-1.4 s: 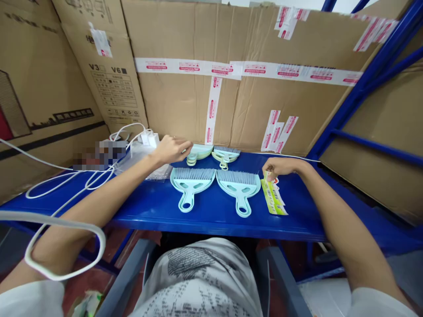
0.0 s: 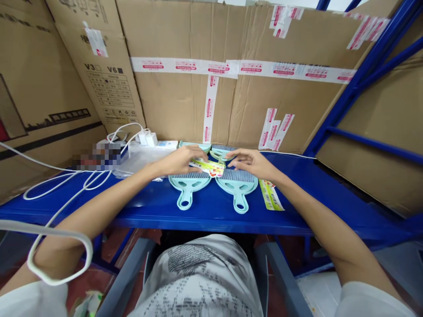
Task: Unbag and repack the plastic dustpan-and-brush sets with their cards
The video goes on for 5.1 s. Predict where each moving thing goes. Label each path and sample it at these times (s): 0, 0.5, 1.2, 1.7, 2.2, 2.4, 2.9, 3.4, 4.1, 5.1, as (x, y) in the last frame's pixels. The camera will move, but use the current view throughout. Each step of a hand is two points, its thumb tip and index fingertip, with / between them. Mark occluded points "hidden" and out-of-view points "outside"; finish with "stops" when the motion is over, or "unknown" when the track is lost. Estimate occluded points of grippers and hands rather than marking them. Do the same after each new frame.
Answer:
yellow-green product card: (208, 166) (196, 174) stops
yellow-green product card: (271, 195) (271, 195) (271, 193) (271, 190) (250, 159) (241, 155) (235, 174) stops
left hand: (205, 173)/(207, 164) (193, 176)/(198, 169) (192, 175)/(197, 171) (194, 157)/(195, 159) (193, 171)/(197, 170) (194, 170)/(197, 169) (195, 169)/(197, 169) (195, 168)/(197, 169) (194, 166)/(197, 167) (192, 156)/(190, 157)
right hand: (232, 165)/(227, 158) (255, 161)/(255, 160) (265, 185)/(264, 178) (265, 173)/(266, 170) (255, 154)/(253, 151) (254, 150)/(252, 146) (245, 170)/(247, 170) (237, 178)/(233, 172) (243, 163)/(238, 158) (256, 170)/(254, 168)

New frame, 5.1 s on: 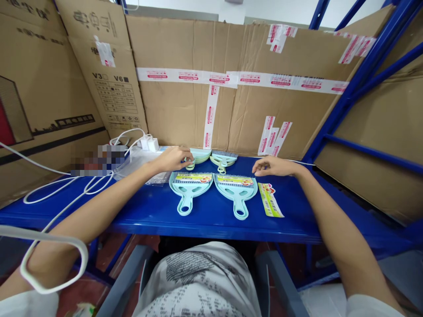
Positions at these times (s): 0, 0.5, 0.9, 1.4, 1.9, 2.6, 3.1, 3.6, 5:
left hand: (192, 162)/(190, 162) (191, 161)/(190, 163) (191, 161)/(190, 164) (191, 163)/(190, 162) (194, 168)/(187, 166) (193, 168)/(189, 166) (191, 164)/(189, 169) (190, 160)/(189, 157) (182, 150)/(180, 153)
right hand: (255, 176)/(253, 174) (252, 177)/(251, 176) (246, 180)/(245, 179) (246, 180)/(244, 179) (237, 161)/(236, 160) (220, 173)/(221, 172) unknown

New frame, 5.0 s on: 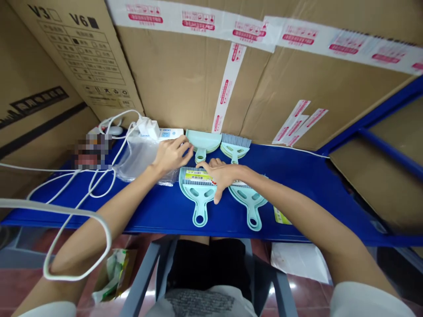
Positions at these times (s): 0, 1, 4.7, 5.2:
mint dustpan-and-brush set: (200, 189) (200, 189) (238, 161) (240, 163)
yellow-green product card: (198, 175) (198, 175) (248, 160) (252, 161)
right hand: (217, 205)/(198, 168) (206, 230)/(203, 229) (253, 149)/(249, 153) unknown

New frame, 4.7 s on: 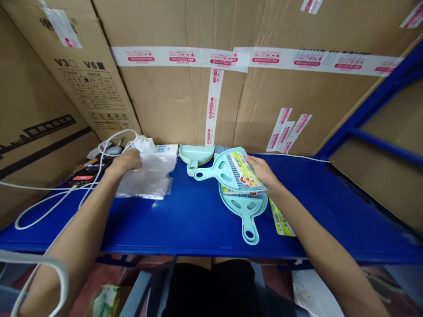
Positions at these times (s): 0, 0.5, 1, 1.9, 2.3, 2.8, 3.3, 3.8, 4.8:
mint dustpan-and-brush set: (231, 171) (233, 172) (235, 174) (207, 220) (220, 192) (231, 167) (231, 168) (230, 171) (220, 160)
yellow-green product card: (243, 169) (246, 170) (249, 170) (225, 208) (236, 190) (242, 168) (246, 169) (244, 170) (241, 159)
clear plastic bag: hidden (158, 208) (186, 225) (191, 239) (202, 211) (211, 178) (215, 182) (216, 181) (224, 166)

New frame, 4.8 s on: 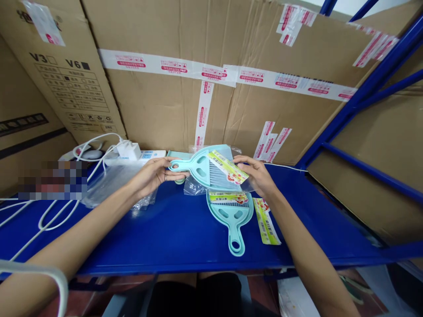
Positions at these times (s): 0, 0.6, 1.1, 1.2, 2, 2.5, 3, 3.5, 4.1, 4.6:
mint dustpan-and-brush set: (208, 168) (209, 178) (209, 173) (209, 173) (211, 171) (213, 174) (214, 176) (263, 159) (249, 175) (248, 171)
yellow-green product card: (228, 167) (228, 183) (224, 175) (224, 175) (223, 172) (224, 174) (226, 176) (270, 153) (246, 167) (247, 164)
clear plastic bag: (211, 174) (209, 183) (210, 177) (211, 177) (214, 175) (217, 177) (218, 178) (262, 157) (248, 173) (249, 171)
left hand: (175, 166)/(183, 161) (178, 167)/(185, 164) (177, 164)/(183, 160) (176, 164)/(183, 159) (178, 165)/(184, 161) (182, 172)/(185, 167) (184, 176)/(187, 171) (194, 181)/(200, 175) (198, 186)/(199, 189) (198, 189)/(199, 190)
right hand: (237, 165)/(234, 162) (231, 184)/(221, 168) (225, 181)/(224, 159) (223, 182)/(223, 158) (236, 165)/(240, 151) (226, 171)/(224, 167) (230, 171)/(227, 168) (271, 146)/(265, 141) (248, 160)/(245, 162) (250, 191)/(248, 185)

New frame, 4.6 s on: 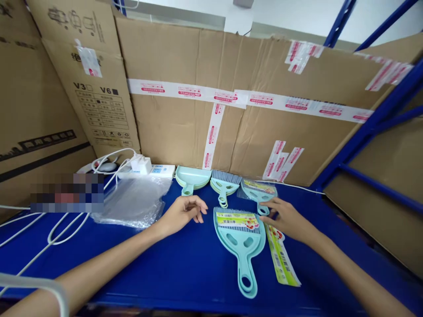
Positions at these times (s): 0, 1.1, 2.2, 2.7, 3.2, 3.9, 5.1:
mint dustpan-and-brush set: (241, 236) (241, 236) (231, 238) (228, 237) (223, 247) (212, 238) (218, 208)
yellow-green product card: (238, 220) (238, 220) (230, 224) (228, 222) (228, 231) (223, 229) (229, 208)
left hand: (205, 211)/(206, 212) (201, 206)/(204, 208) (193, 205)/(200, 211) (212, 242)/(216, 242) (209, 240)/(201, 233) (199, 215)/(205, 210) (199, 198)/(200, 197)
right hand: (261, 215)/(258, 208) (223, 203)/(219, 202) (248, 267)/(225, 205) (243, 258)/(224, 207) (228, 220)/(224, 210) (223, 213)/(220, 206) (228, 208)/(226, 187)

